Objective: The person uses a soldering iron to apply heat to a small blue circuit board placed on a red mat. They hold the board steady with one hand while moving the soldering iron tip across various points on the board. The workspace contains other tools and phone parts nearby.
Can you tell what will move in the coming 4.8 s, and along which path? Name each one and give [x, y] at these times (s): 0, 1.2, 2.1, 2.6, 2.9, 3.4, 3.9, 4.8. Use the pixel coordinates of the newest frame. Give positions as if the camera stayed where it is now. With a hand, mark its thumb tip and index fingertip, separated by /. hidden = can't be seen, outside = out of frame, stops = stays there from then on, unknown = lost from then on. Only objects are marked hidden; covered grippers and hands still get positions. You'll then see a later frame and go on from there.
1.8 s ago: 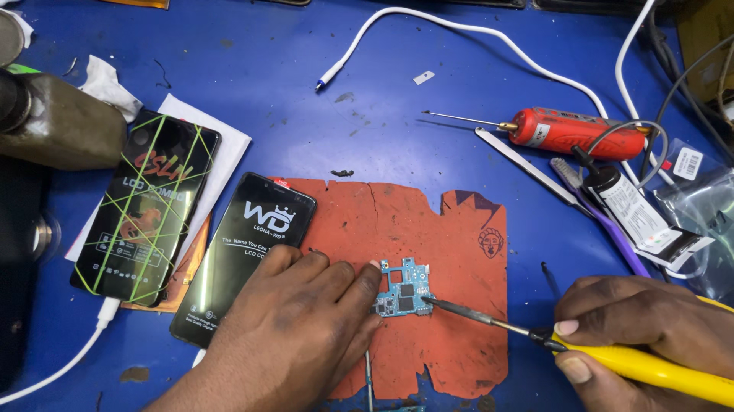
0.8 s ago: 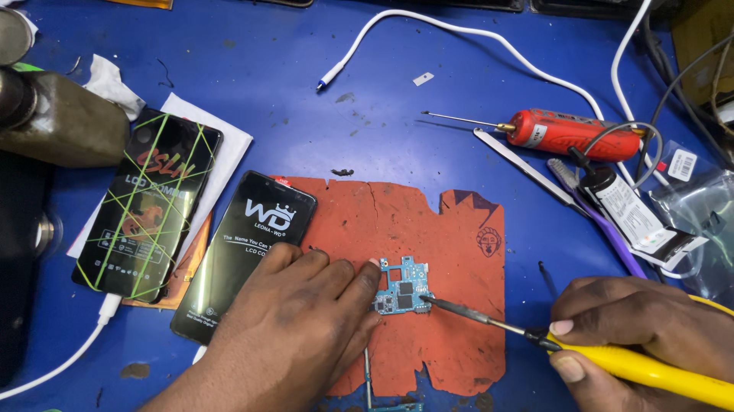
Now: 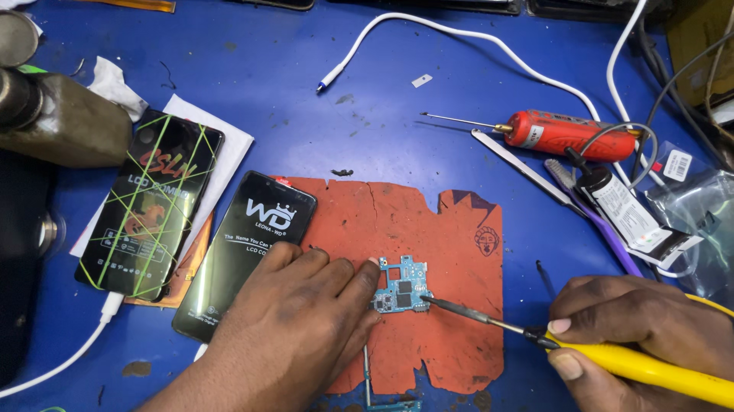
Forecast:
yellow soldering iron: [624, 362] [598, 352] [595, 352] [600, 345] [602, 343] [598, 341] [598, 342] [591, 344]
right hand: [558, 353]/[558, 319] [532, 339]/[557, 330] [531, 335]/[555, 329] [536, 331]/[558, 320] [538, 330]/[559, 322] [535, 328]/[555, 314] [536, 326]/[556, 318] [525, 328]/[546, 317]

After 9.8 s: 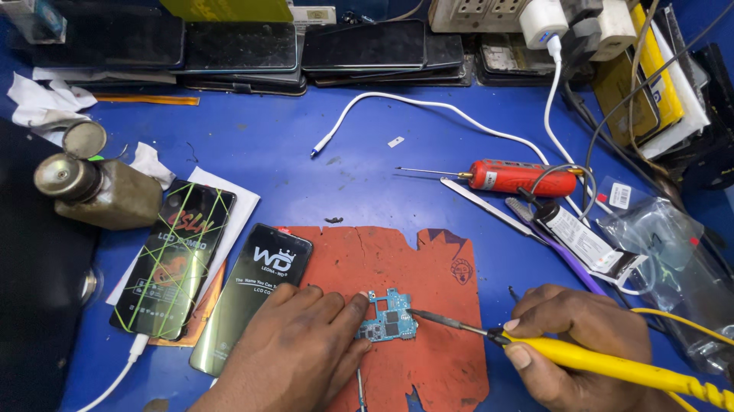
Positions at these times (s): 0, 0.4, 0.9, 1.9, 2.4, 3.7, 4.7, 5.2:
yellow soldering iron: [568, 355] [564, 353] [566, 354] [629, 138] [655, 50] [694, 42] [660, 7] [638, 20]
right hand: [512, 343]/[523, 332] [508, 341]/[520, 331] [510, 342]/[519, 331] [698, 231]/[671, 230] [583, 102]/[615, 72] [648, 75]/[658, 62] [593, 54]/[623, 23] [603, 37]/[634, 20]

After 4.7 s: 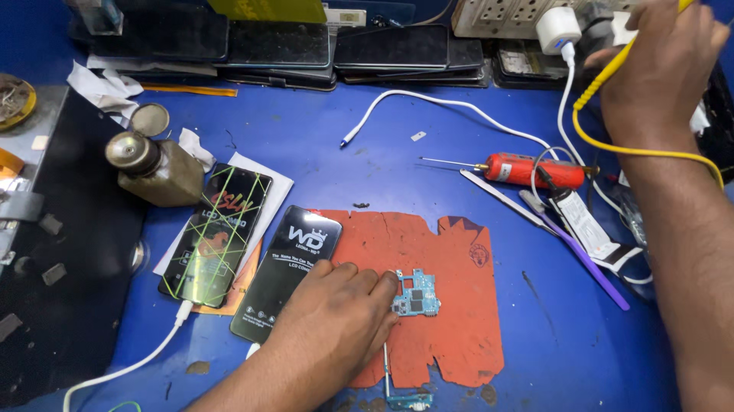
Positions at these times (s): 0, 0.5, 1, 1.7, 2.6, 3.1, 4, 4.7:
yellow soldering iron: [665, 19] [645, 31] [637, 274] [584, 328] [574, 326] stops
left hand: [392, 324]/[389, 284] [391, 322]/[389, 280] [395, 322]/[391, 285] [389, 332]/[384, 298] [385, 330]/[380, 294] [386, 330]/[381, 293] [383, 331]/[378, 295] [383, 330]/[375, 297]
right hand: [602, 61]/[631, 33] [611, 46]/[641, 31] [620, 271]/[598, 248] [561, 315]/[565, 306] [549, 312]/[554, 306] [550, 317]/[563, 306] [548, 321]/[561, 311] [542, 320]/[556, 310]

